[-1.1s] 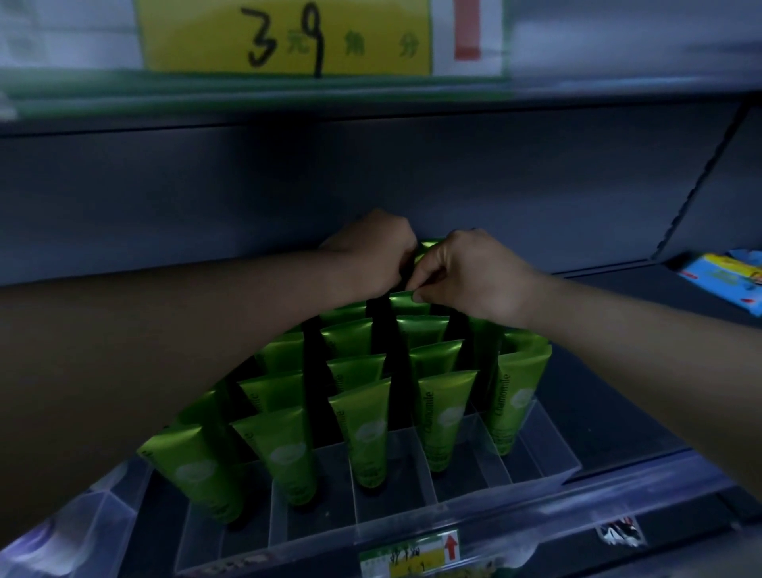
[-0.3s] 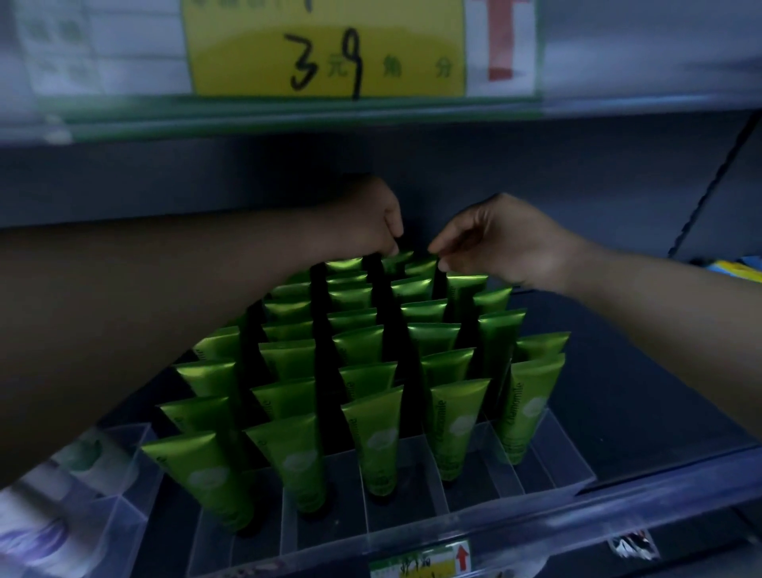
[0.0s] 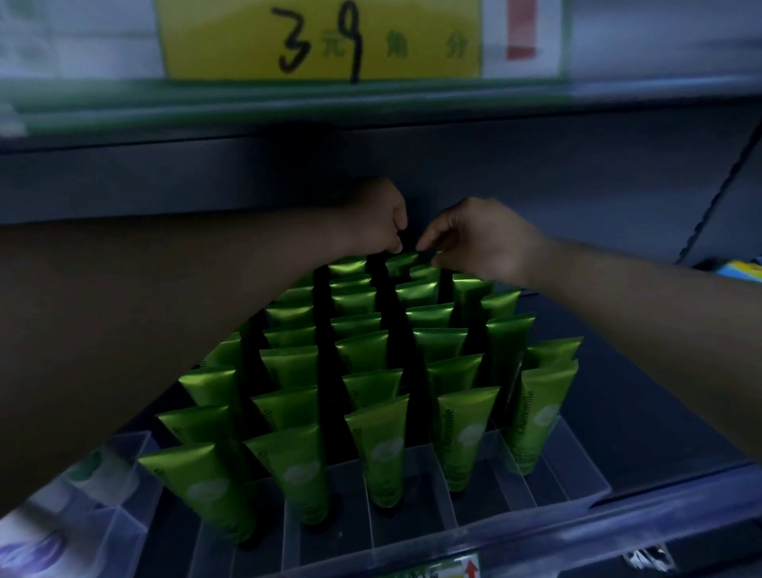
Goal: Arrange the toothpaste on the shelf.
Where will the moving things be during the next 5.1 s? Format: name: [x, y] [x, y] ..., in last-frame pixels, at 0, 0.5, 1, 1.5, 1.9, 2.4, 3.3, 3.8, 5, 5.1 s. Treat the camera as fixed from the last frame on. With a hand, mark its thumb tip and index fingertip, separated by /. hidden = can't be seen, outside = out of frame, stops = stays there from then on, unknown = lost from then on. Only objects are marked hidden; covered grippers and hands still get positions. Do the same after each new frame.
green tube: [500, 304] [500, 304] [500, 304] [500, 304] [500, 304] [500, 304] [500, 304] [500, 304] [483, 303] [483, 303]
green tube: hidden hidden hidden hidden [482, 266] [482, 266] [457, 267] [466, 268] hidden hidden
green tube: [425, 273] [412, 272] [398, 276] [411, 275] [411, 275] [411, 275] [411, 275] [411, 275] hidden hidden
left hand: [398, 254]/[402, 232] [388, 261]/[398, 255] [394, 246]/[389, 252] [386, 245]/[393, 245] [418, 226]/[432, 211] [450, 254]/[451, 244] [450, 250]/[450, 247] [440, 245]/[440, 248] [466, 279]/[472, 271] [466, 280]/[471, 274]
right hand: [434, 261]/[414, 249] [426, 268]/[411, 266] [409, 272]/[397, 266] [420, 260]/[405, 248] [474, 231]/[460, 218] [491, 263]/[482, 258] [465, 264]/[460, 259] [478, 257]/[470, 249] [489, 301]/[489, 297] [488, 300]/[487, 296]

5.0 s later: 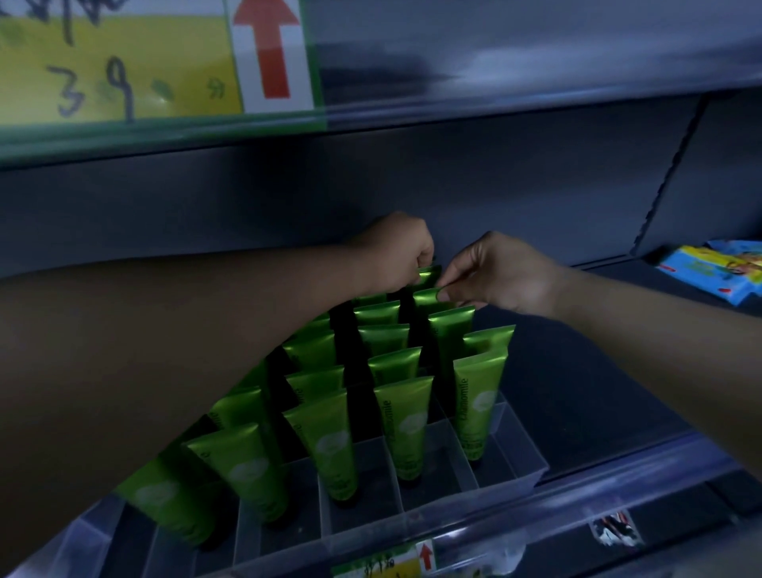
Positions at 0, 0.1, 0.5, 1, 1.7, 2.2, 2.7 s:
green tube: [489, 340] [489, 340] [489, 340] [489, 340] [478, 338] [459, 339] [457, 342]
left hand: [416, 277]/[422, 269] [416, 277]/[421, 271] [409, 272]/[421, 272] [427, 259]/[440, 250] [439, 321]/[446, 306] [427, 309]/[443, 308] [427, 311]/[441, 308]
right hand: [435, 296]/[434, 292] [435, 295]/[433, 292] [436, 296]/[432, 293] [457, 277]/[449, 272] [489, 342]/[478, 341] [471, 338]/[458, 334] [468, 343]/[457, 338]

